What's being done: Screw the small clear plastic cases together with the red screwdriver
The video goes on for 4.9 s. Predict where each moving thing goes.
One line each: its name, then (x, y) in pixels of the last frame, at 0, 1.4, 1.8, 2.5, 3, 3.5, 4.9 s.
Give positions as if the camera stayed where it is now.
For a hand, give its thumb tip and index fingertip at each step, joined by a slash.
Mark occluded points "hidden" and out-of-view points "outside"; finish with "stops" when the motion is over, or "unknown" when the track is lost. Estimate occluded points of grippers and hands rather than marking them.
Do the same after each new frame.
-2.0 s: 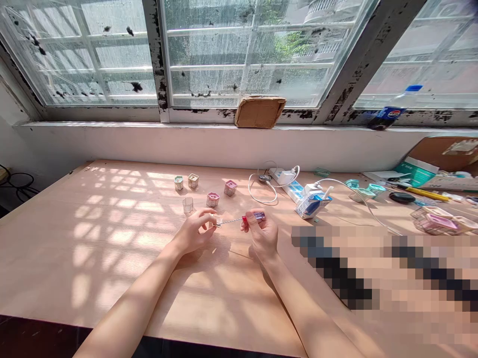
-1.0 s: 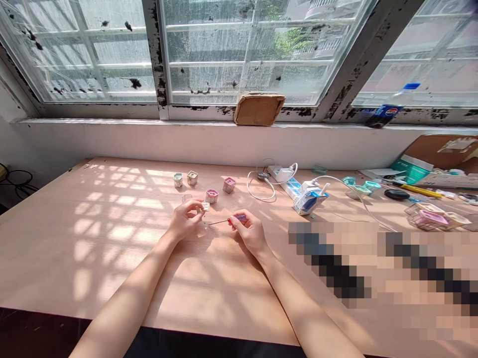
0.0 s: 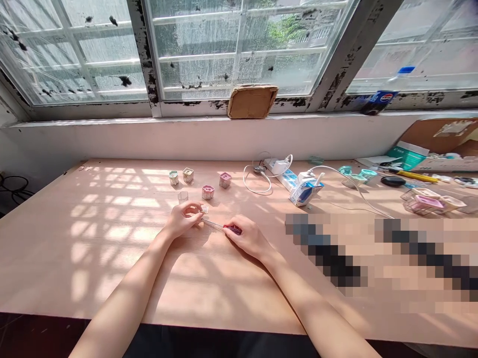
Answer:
red and purple handled screwdriver: (223, 227) (224, 227) (225, 227) (224, 227) (224, 227) (224, 227) (221, 239)
right hand: (226, 227)/(227, 232) (226, 227)/(226, 232) (228, 227)/(228, 231) (227, 227)/(227, 231) (227, 227)/(228, 231) (227, 227)/(228, 231) (246, 215)/(256, 203)

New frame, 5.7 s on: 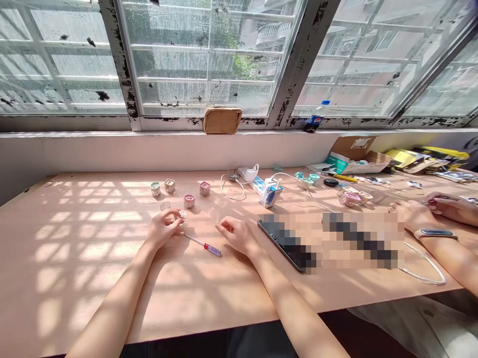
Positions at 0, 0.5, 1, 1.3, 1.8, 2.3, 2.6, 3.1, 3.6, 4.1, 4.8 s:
red and purple handled screwdriver: (203, 245) (203, 245) (207, 237) (215, 215) (226, 206) (223, 216) (225, 215) (224, 218) (224, 218) (223, 218) (218, 227)
small clear plastic case piece with cream top: (182, 214) (179, 214) (179, 212) (182, 214) (193, 222) (200, 229) (202, 230) (204, 234) (205, 235) (205, 236) (200, 238)
left hand: (184, 218)/(180, 219) (182, 216)/(178, 217) (179, 217)/(178, 216) (181, 219)/(181, 217) (190, 227)/(194, 227) (197, 234)/(201, 234) (198, 235)/(202, 235) (202, 238)/(204, 238) stops
right hand: (218, 224)/(222, 229) (209, 254)/(222, 250) (211, 240)/(218, 242) (218, 218)/(221, 219) (234, 201)/(234, 201) (228, 205)/(229, 210) (230, 204)/(233, 211) (228, 204)/(231, 212) (226, 205)/(230, 213) (225, 206)/(230, 214) (216, 220)/(222, 225)

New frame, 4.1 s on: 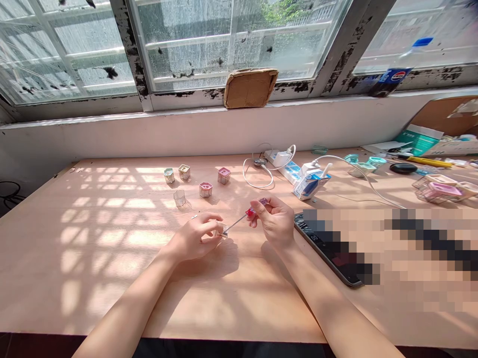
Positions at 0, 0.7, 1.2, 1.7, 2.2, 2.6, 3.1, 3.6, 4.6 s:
red and purple handled screwdriver: (247, 214) (240, 223) (242, 224) stops
right hand: (250, 199)/(256, 208) (238, 215)/(244, 221) (240, 219)/(248, 225) (241, 224)/(250, 228) (243, 224)/(250, 227) (243, 222)/(248, 226) (242, 221)/(251, 229) (242, 224)/(247, 226) (240, 222)/(247, 224)

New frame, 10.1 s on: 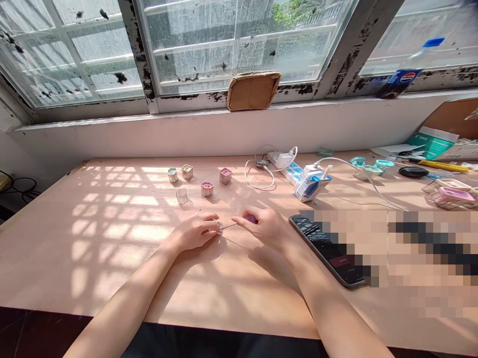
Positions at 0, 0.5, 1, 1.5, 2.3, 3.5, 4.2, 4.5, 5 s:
red and purple handled screwdriver: (238, 222) (242, 221) (252, 208) (225, 216) (210, 208) (234, 202) (229, 204) stops
small clear plastic case piece with cream top: (219, 228) (219, 228) (211, 220) (190, 199) (191, 199) (198, 210) (198, 213) (196, 211) (203, 214)
left hand: (216, 229)/(219, 237) (215, 230)/(219, 237) (209, 223)/(210, 213) (192, 202)/(185, 193) (192, 199)/(189, 193) (201, 211)/(197, 207) (201, 214)/(198, 209) (199, 211)/(195, 206) (205, 216)/(203, 211)
right hand: (231, 215)/(246, 226) (236, 213)/(248, 224) (252, 199)/(257, 213) (224, 210)/(231, 217) (208, 208)/(213, 206) (235, 192)/(240, 202) (231, 195)/(234, 201) stops

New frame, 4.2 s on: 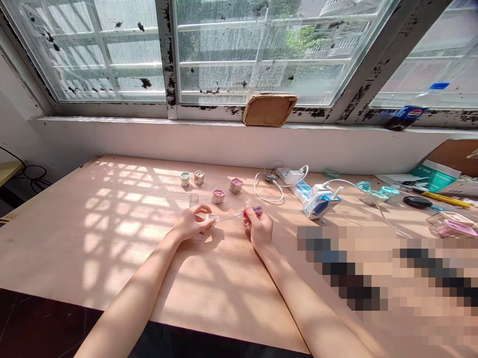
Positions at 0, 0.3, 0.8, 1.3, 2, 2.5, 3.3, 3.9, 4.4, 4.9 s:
red and purple handled screwdriver: (242, 214) (242, 214) (243, 214) (239, 215) (237, 215) (241, 213) (254, 208) (250, 211) stops
small clear plastic case piece with cream top: (211, 219) (209, 217) (216, 220) (214, 213) (214, 212) (214, 212) (218, 219) (222, 222) stops
left hand: (215, 220)/(210, 215) (213, 217)/(208, 212) (219, 222)/(215, 217) (217, 215)/(213, 210) (216, 215)/(213, 210) (215, 215)/(213, 206) (218, 222)/(219, 211) (222, 226)/(223, 213) (222, 224)/(223, 220) (222, 223)/(223, 218)
right hand: (246, 204)/(246, 211) (245, 205)/(246, 211) (247, 204)/(247, 214) (240, 206)/(243, 214) (238, 207)/(241, 214) (244, 205)/(245, 212) (259, 200)/(259, 209) (254, 203)/(252, 209) stops

